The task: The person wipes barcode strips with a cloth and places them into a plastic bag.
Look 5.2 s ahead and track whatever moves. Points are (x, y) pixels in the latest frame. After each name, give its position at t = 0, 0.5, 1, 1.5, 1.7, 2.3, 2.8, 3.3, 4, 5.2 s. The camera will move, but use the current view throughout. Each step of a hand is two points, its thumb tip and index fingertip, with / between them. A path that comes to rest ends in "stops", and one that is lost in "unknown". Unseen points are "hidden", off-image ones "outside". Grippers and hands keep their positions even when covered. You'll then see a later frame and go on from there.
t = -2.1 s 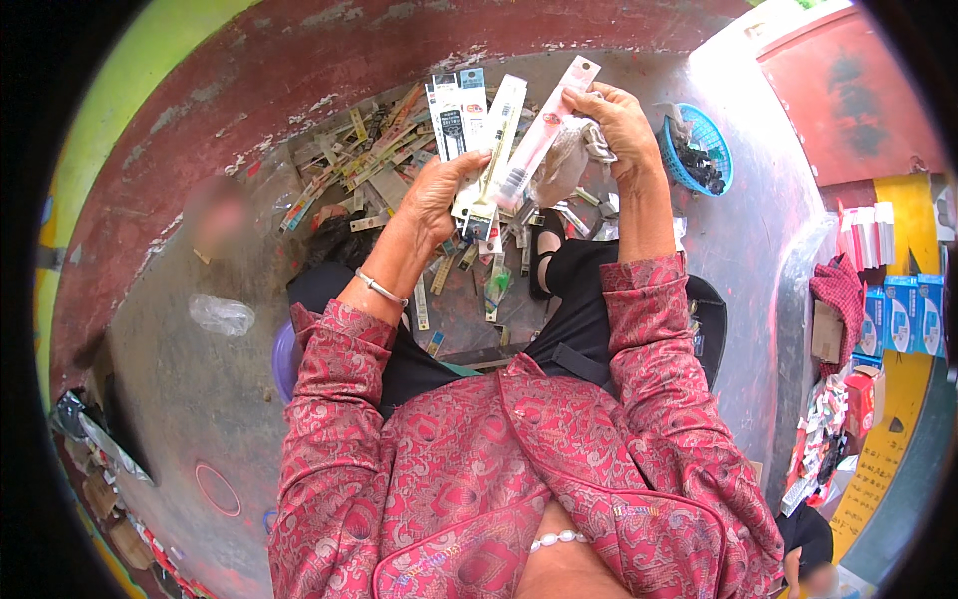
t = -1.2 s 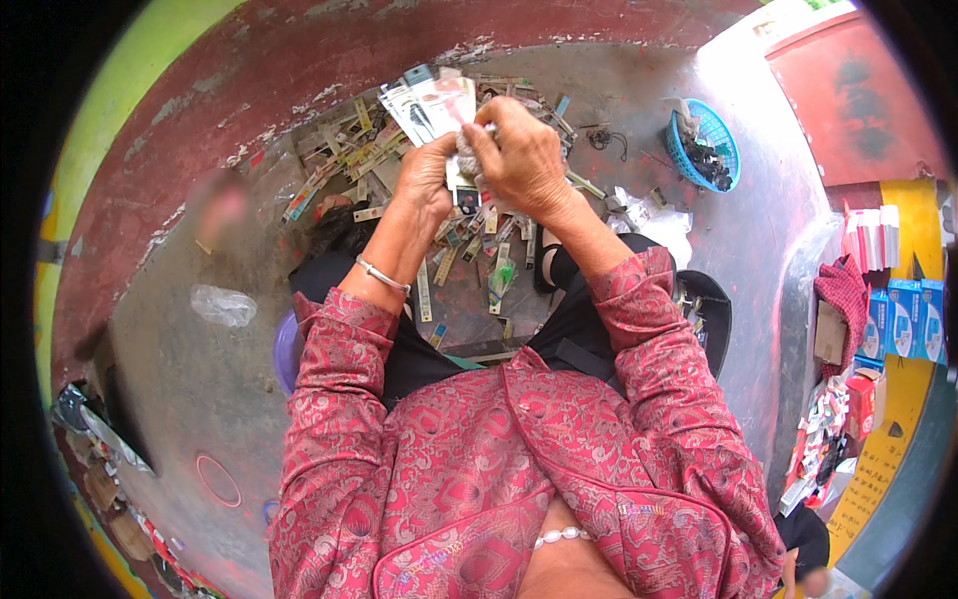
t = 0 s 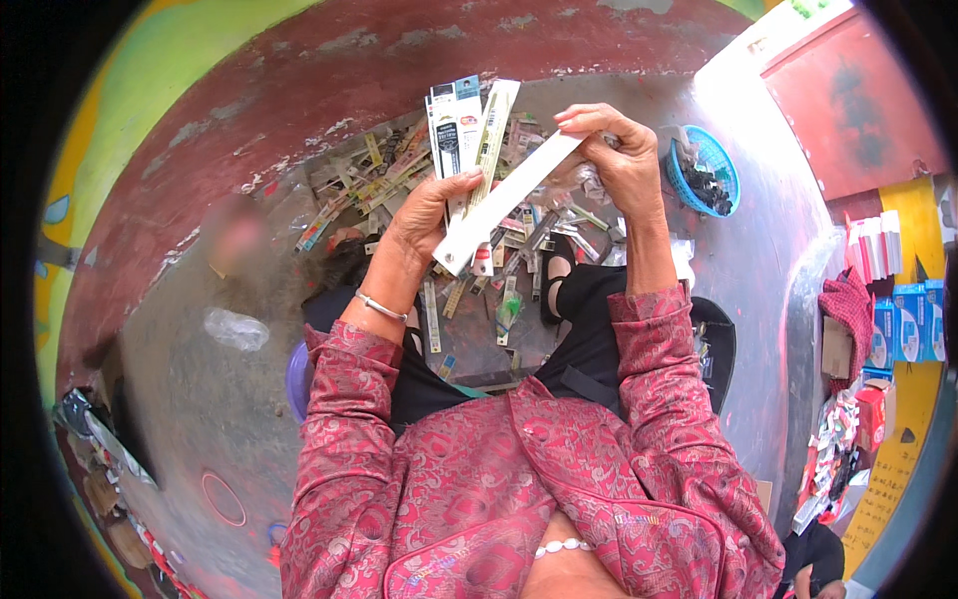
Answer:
bunch of barcode strips: (467, 157) (491, 172) (492, 163) (476, 161) (479, 155) (498, 166) (495, 167) (509, 198) (505, 221) (512, 195)
grey-white cloth: (569, 168) (562, 179) (563, 163) (571, 147) (501, 171) (564, 175) (568, 168) (562, 195) (543, 221) (599, 199)
left hand: (474, 174)/(493, 169) (510, 196)/(516, 189) (494, 181)/(507, 176) (494, 191)/(496, 178) (497, 191)/(499, 172) (498, 194)/(505, 181) (496, 194)/(514, 185) (527, 217)/(531, 219) (524, 203)/(534, 189) (514, 190)/(532, 191)
right hand: (579, 136)/(569, 127) (566, 137)/(558, 131) (571, 127)/(559, 120) (585, 114)/(592, 96) (516, 137)/(516, 125) (557, 129)/(550, 104) (558, 134)/(559, 124) (532, 154)/(539, 157) (506, 193)/(512, 172) (555, 159)/(542, 146)

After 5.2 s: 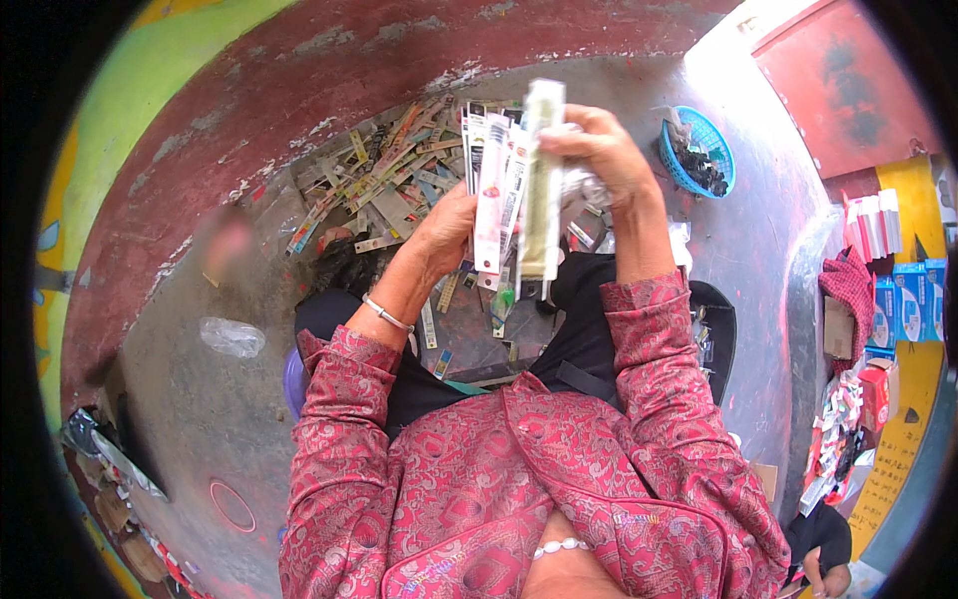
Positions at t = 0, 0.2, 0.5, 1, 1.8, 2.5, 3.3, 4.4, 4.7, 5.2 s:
bunch of barcode strips: (493, 187) (490, 192) (476, 191) (486, 194) (482, 193) (485, 202) (486, 172) (492, 185) (479, 174) (470, 176)
grey-white cloth: (582, 187) (545, 203) (559, 196) (544, 208) (572, 195) (536, 215) (546, 197) (529, 139) (563, 147) (537, 189)
left hand: (493, 183)/(514, 182) (486, 188)/(507, 185) (477, 181)/(502, 173) (487, 199)/(504, 179) (461, 192)/(515, 176) (469, 186)/(502, 183) (486, 177)/(501, 167) (506, 215)/(504, 186) (495, 200)/(494, 176) (486, 187)/(490, 171)
right hand: (533, 148)/(519, 135) (501, 162)/(494, 152) (525, 142)/(508, 124) (501, 162)/(489, 150) (537, 138)/(521, 130) (489, 167)/(477, 155) (513, 139)/(511, 138) (536, 98)/(546, 96) (556, 94)/(558, 114) (509, 137)/(511, 144)

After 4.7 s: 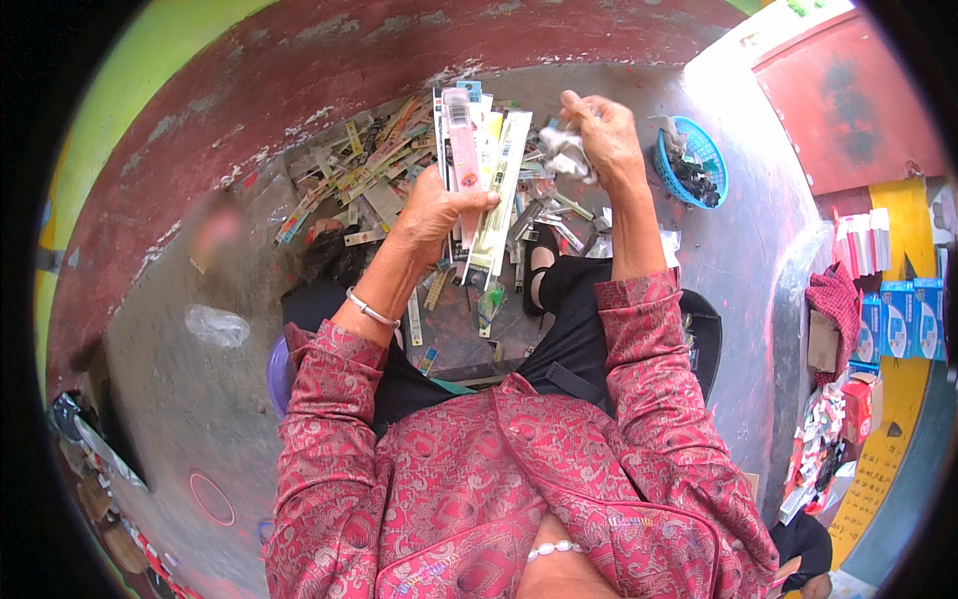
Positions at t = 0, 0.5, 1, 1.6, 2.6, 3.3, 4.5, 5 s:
bunch of barcode strips: (479, 172) (469, 173) (470, 165) (447, 161) (447, 143) (465, 163) (459, 152) (454, 158)
grey-white cloth: (564, 150) (535, 190) (534, 184) (534, 166) (519, 227) (534, 145) (537, 210) (532, 163)
left hand: (494, 199)/(494, 175) (486, 185)/(490, 170) (485, 180)/(489, 164) (466, 158)/(480, 153) (459, 151)/(472, 148) (496, 182)/(494, 166) (470, 166)/(480, 155) (481, 172)/(485, 158)
right hand: (561, 97)/(561, 118) (512, 136)/(512, 144) (519, 128)/(517, 119) (531, 135)/(527, 125) (492, 172)/(486, 180) (540, 117)/(551, 108) (502, 158)/(506, 173) (532, 121)/(536, 131)

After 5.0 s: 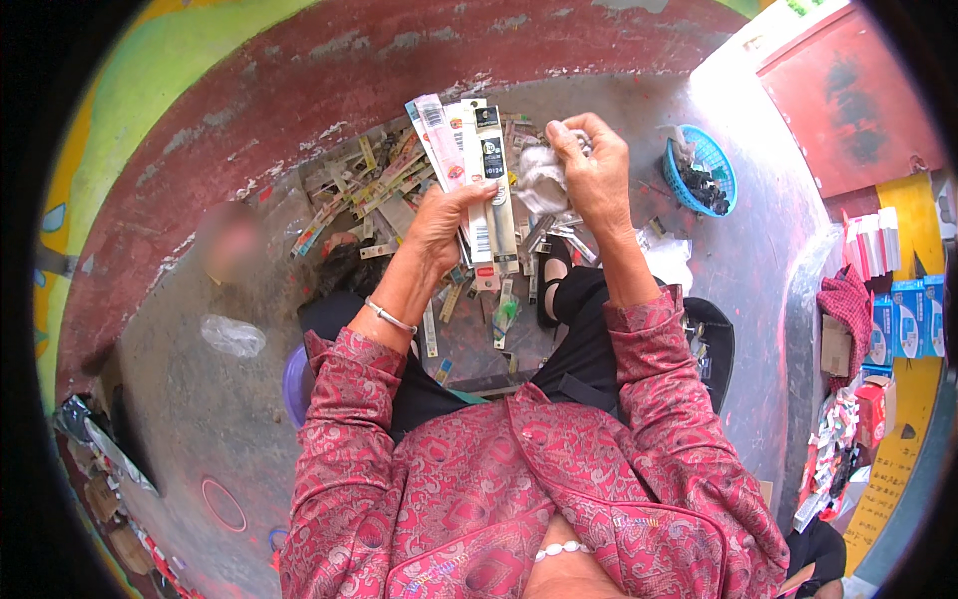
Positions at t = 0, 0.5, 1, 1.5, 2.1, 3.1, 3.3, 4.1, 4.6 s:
bunch of barcode strips: (469, 172) (466, 178) (430, 177) (436, 157) (474, 169) (471, 183) (435, 164) (378, 155) (377, 112)
grey-white cloth: (543, 177) (578, 135) (553, 242) (527, 245) (515, 211) (534, 139) (472, 177) (488, 161) hidden
left hand: (495, 186)/(498, 172) (497, 189)/(496, 179) (436, 156)/(435, 150) (459, 161)/(466, 144) (498, 203)/(511, 175) (487, 188)/(492, 178) (456, 166)/(465, 157) (386, 128)/(387, 122) (428, 115)/(417, 87)
right hand: (543, 136)/(547, 145) (594, 97)/(595, 99) (530, 173)/(543, 178) (509, 192)/(519, 186) (531, 142)/(538, 134) (548, 101)/(559, 105) (467, 167)/(481, 161) (500, 148)/(490, 133) (506, 133)/(465, 147)

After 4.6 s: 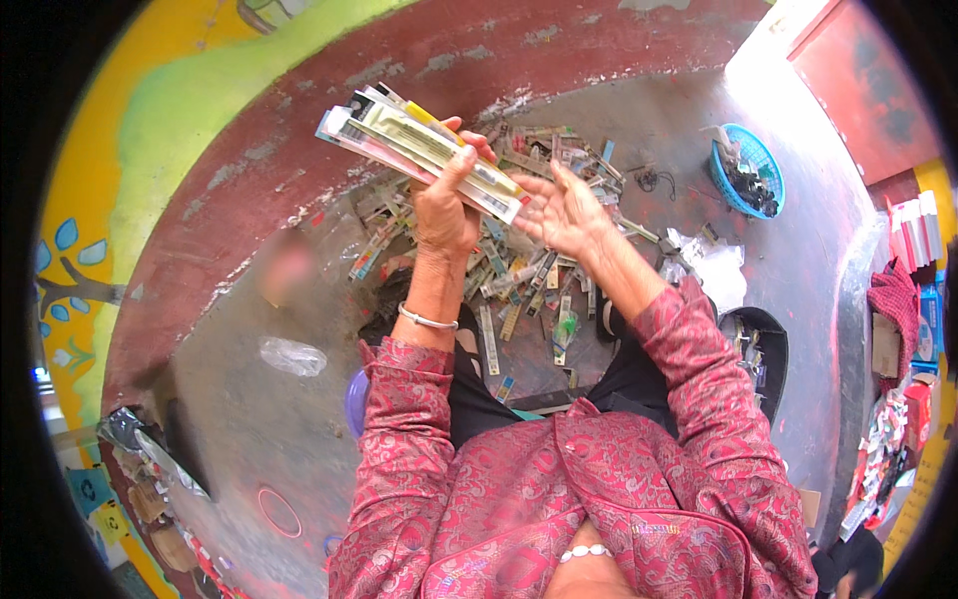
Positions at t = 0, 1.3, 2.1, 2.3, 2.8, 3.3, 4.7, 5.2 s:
bunch of barcode strips: (424, 153) (547, 104) (752, 212) (735, 284) (721, 303) (718, 279) (673, 303) (675, 318)
clear plastic bag: (718, 282) (718, 282) (718, 282) (718, 282) (712, 275) (703, 270) (709, 270) (695, 279)
left hand: (476, 153)/(460, 123) (495, 164)/(532, 168) (659, 208)/(658, 210) (660, 257)/(664, 259) (652, 283)/(654, 280) (659, 258)/(656, 260) (671, 260)/(669, 260) (669, 256)/(667, 257)
right hand: (555, 158)/(515, 175) (569, 115)/(567, 118) (741, 201)/(735, 197) (723, 275)/(722, 275) (707, 297)/(706, 299) (704, 269)/(705, 270) (666, 308)/(676, 304) (662, 337)/(672, 335)

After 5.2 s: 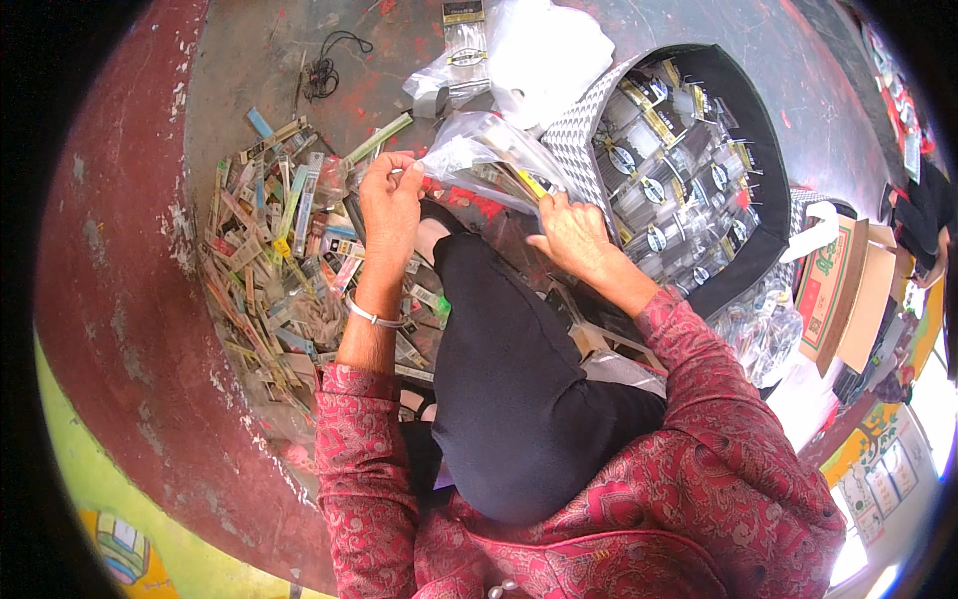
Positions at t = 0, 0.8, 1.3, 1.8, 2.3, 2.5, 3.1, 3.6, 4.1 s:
grey-white cloth: hidden hidden (286, 400) (299, 321) (248, 434) (264, 443) (242, 441) (258, 434) (252, 434)
clear plastic bag: (486, 157) (498, 152) (445, 268) hidden hidden hidden hidden hidden hidden
left hand: (421, 165)/(422, 167) (371, 230)/(364, 199) (280, 474)/(272, 447) (276, 504)/(266, 480) (277, 463)/(252, 436) (274, 445)/(270, 429) (257, 458)/(262, 431) (293, 484)/(253, 422) (276, 441)/(276, 427)
right hand: (541, 227)/(551, 207) (533, 219)/(534, 207) (297, 280)/(300, 254) (353, 315)/(328, 329) (243, 396)/(235, 399) (242, 396)/(248, 396) (212, 378)/(228, 397) (234, 353)/(237, 352) (234, 398)/(243, 397)

